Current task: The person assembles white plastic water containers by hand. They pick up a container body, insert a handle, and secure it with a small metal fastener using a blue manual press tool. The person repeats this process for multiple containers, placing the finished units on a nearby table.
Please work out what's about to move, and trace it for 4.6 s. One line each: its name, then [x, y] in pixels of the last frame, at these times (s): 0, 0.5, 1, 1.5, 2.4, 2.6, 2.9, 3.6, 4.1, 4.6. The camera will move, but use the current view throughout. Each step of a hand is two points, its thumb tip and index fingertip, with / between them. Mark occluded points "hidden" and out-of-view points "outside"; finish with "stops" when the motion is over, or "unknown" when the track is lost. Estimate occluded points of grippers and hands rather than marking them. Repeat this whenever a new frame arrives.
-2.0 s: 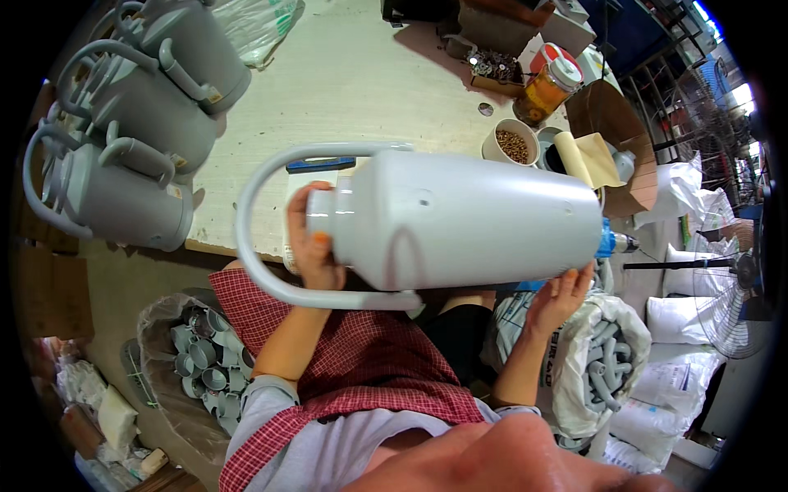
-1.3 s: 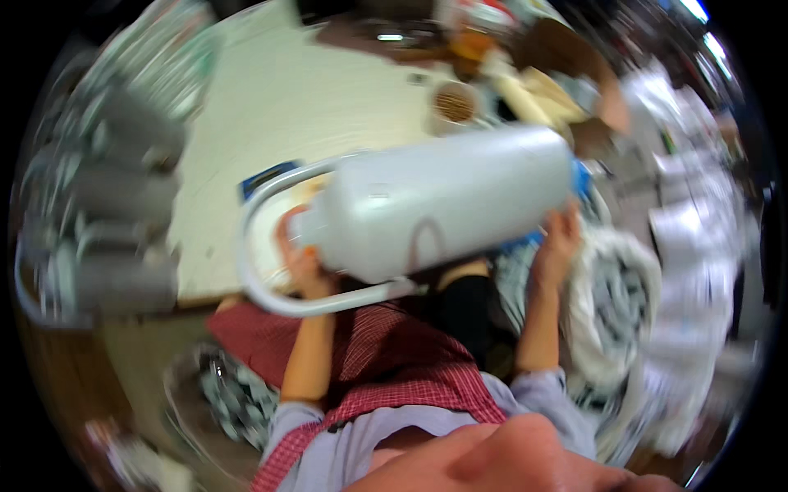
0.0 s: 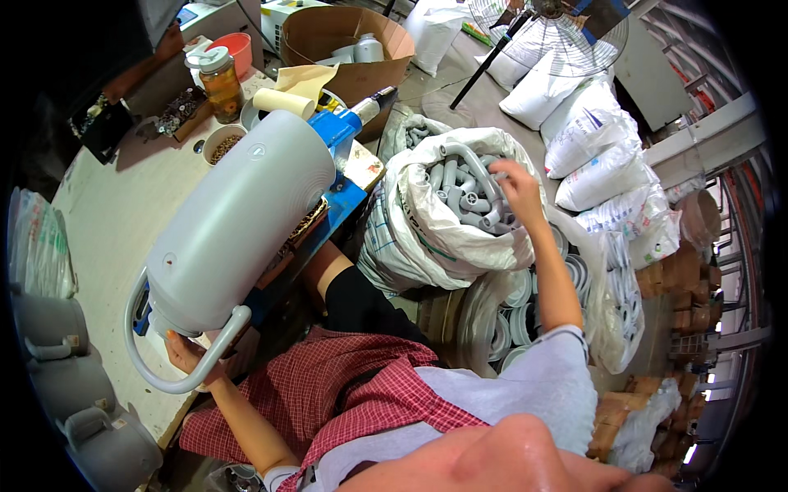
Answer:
grey plastic container body with carry loop: [240, 221] [236, 226] [198, 268] [192, 269] [193, 269] [191, 268] [196, 269] [182, 326] [178, 378] [176, 381]
grey plastic side handle: [480, 172] [232, 175] [174, 229] [167, 228] [175, 231] [175, 233] [178, 232] [98, 295] [113, 379] [117, 383]
left hand: [168, 333]/[179, 324] [209, 312]/[189, 295] [220, 304]/[189, 282] [222, 304]/[195, 288] [220, 306]/[195, 290] [221, 308]/[195, 293] [216, 309]/[195, 291] [154, 453]/[148, 423] [185, 491]/[177, 466] outside/[178, 466]
right hand: [495, 183]/[492, 168] [261, 176]/[221, 150] [192, 228]/[152, 224] [184, 222]/[144, 219] [193, 229]/[155, 227] [193, 232]/[156, 230] [193, 232]/[161, 227] [304, 205]/[299, 201] [294, 210]/[289, 205] [184, 248]/[184, 238]

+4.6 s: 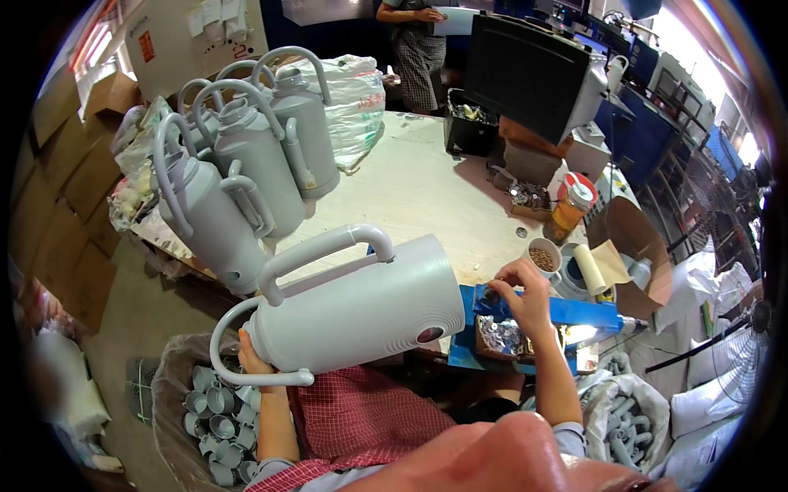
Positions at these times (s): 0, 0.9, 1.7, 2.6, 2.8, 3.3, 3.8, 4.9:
grey plastic container body with carry loop: [355, 307] [352, 325] [376, 326] [440, 309] [440, 310] [432, 306] [432, 312] [306, 341]
grey plastic side handle: [320, 246] [305, 241] [342, 258] [430, 276] [431, 278] [445, 255] [421, 256] [256, 267]
left hand: [235, 331]/[260, 318] [231, 333]/[252, 316] [242, 325]/[263, 316] [307, 288]/[332, 294] [309, 292]/[331, 304] [304, 286]/[324, 305] [299, 281]/[325, 293] [255, 315]/[275, 315]
right hand: [497, 281]/[503, 277] [502, 332]/[504, 327] [514, 286]/[514, 276] [528, 330]/[535, 326] [530, 332]/[541, 319] [506, 271]/[501, 245] [504, 281]/[507, 251] outside

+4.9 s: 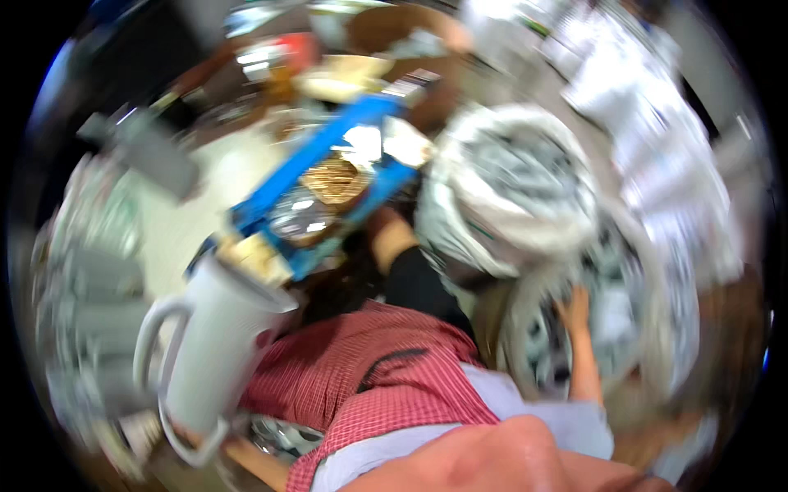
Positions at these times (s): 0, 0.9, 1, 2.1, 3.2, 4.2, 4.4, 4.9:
grey plastic container body with carry loop: [222, 344] [286, 319] [286, 320] [267, 386] [277, 404] [259, 388] [255, 384] [251, 445]
grey plastic side handle: [148, 335] [216, 296] [214, 296] [199, 394] [255, 409] [189, 396] [184, 394] [295, 456]
grey plastic base cap: hidden [357, 230] [357, 228] [288, 273] [284, 296] [262, 286] [259, 263] [218, 411]
left hand: [177, 364]/[189, 350] [216, 395]/[224, 375] [215, 396]/[224, 376] [224, 487]/[224, 466] outside/[263, 488] [249, 484]/[246, 467] outside/[240, 486] outside
right hand: [553, 298]/[565, 279] [357, 315]/[326, 244] [357, 315]/[327, 244] [280, 298]/[254, 280] [288, 341]/[272, 312] [286, 359]/[235, 320] [255, 326]/[240, 304] [276, 329]/[284, 326]

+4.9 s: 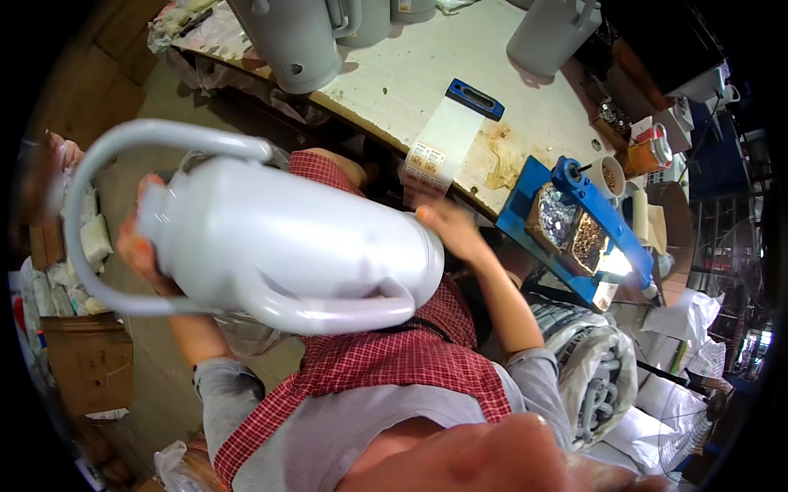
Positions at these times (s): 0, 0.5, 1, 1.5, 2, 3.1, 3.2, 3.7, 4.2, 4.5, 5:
grey plastic container body with carry loop: [289, 240] [323, 210] [357, 218] [355, 219] [345, 185] outside stops
grey plastic side handle: [326, 317] [316, 240] [385, 189] [383, 191] [403, 173] [444, 3] stops
grey plastic base cap: [430, 261] [423, 302] [431, 318] [428, 318] [412, 284] [416, 50] stops
small sticker label: [426, 159] [431, 152] [425, 300] [420, 294] [422, 260] [429, 43] stops
grey plastic container body with carry loop: [552, 34] [552, 34] [552, 34] [552, 34] [552, 34] [552, 34] [552, 34] [546, 33] [422, 242] [424, 236] [384, 225]
left hand: [110, 267]/[151, 195] [215, 113]/[246, 107] [281, 119]/[299, 131] [282, 117]/[304, 129] [280, 69]/[285, 87] [276, 242]/[318, 209] [278, 285]/[324, 253] [122, 446]/[138, 458] [402, 129]/[450, 148] [437, 129]/[423, 150] [354, 144]/[338, 144]
right hand: [419, 207]/[418, 210] [444, 160]/[450, 154] [429, 293]/[421, 258] [421, 287]/[421, 256] [442, 255]/[453, 199] outside outside outside [565, 226]/[578, 212] [580, 244]/[584, 239] [580, 246]/[582, 241]

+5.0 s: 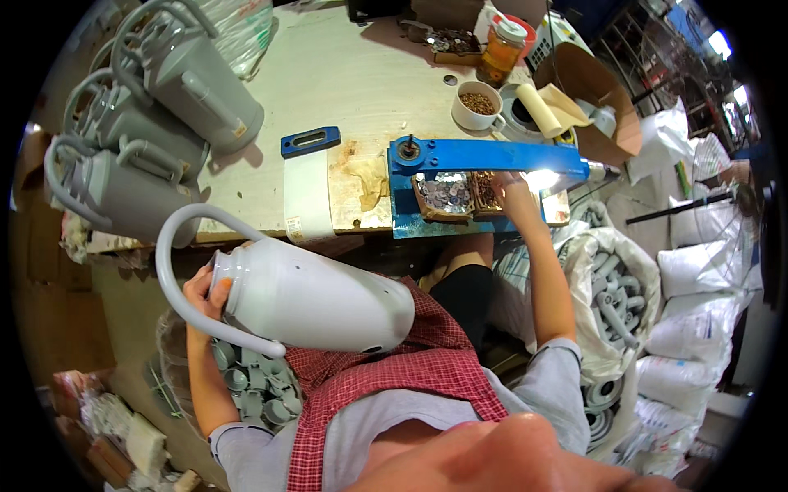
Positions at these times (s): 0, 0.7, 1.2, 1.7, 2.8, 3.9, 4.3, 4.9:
grey plastic container body with carry loop: [318, 299] [310, 317] [315, 326] [328, 328] [325, 310] [368, 195] [460, 175] [471, 180]
left hand: [229, 280]/[225, 281] [202, 329]/[218, 313] [206, 329]/[223, 316] [209, 335]/[226, 316] [204, 323]/[222, 309] [217, 229]/[236, 215] [340, 190]/[352, 192] [353, 185]/[360, 188]
right hand: [498, 186]/[496, 179] [504, 192]/[503, 189] [502, 197]/[498, 195] [424, 135]/[426, 133] [458, 193]/[457, 187] [475, 197]/[484, 182] [559, 204]/[562, 192] [566, 208]/[567, 196]

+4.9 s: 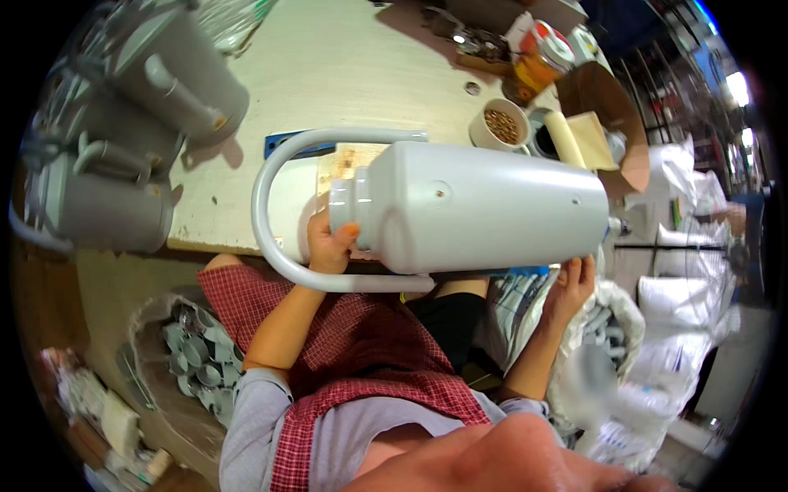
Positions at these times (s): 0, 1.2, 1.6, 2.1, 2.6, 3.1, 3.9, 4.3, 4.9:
grey plastic container body with carry loop: [474, 207] [459, 192] [408, 207] [403, 209] [398, 208] [411, 207] [282, 238] [285, 247] [295, 257]
grey plastic side handle: hidden [600, 216] [455, 182] [442, 180] [441, 183] [444, 170] [193, 180] [211, 190] [226, 195]
small brass rivet: hidden hidden hidden hidden hidden hidden hidden [441, 199] [400, 197]
left hand: [343, 222]/[350, 217] [347, 227]/[341, 200] [375, 246]/[361, 207] [376, 244]/[357, 205] [380, 249]/[356, 208] [349, 221]/[355, 210] [171, 323]/[184, 296] [173, 331]/[190, 307] [176, 333]/[191, 307]
right hand: [574, 257]/[577, 243] [592, 232]/[619, 191] [474, 196]/[438, 162] [457, 193]/[426, 159] [453, 197]/[423, 162] [435, 194]/[455, 154] [478, 209]/[480, 199] [449, 206]/[448, 195] [405, 191]/[412, 187]

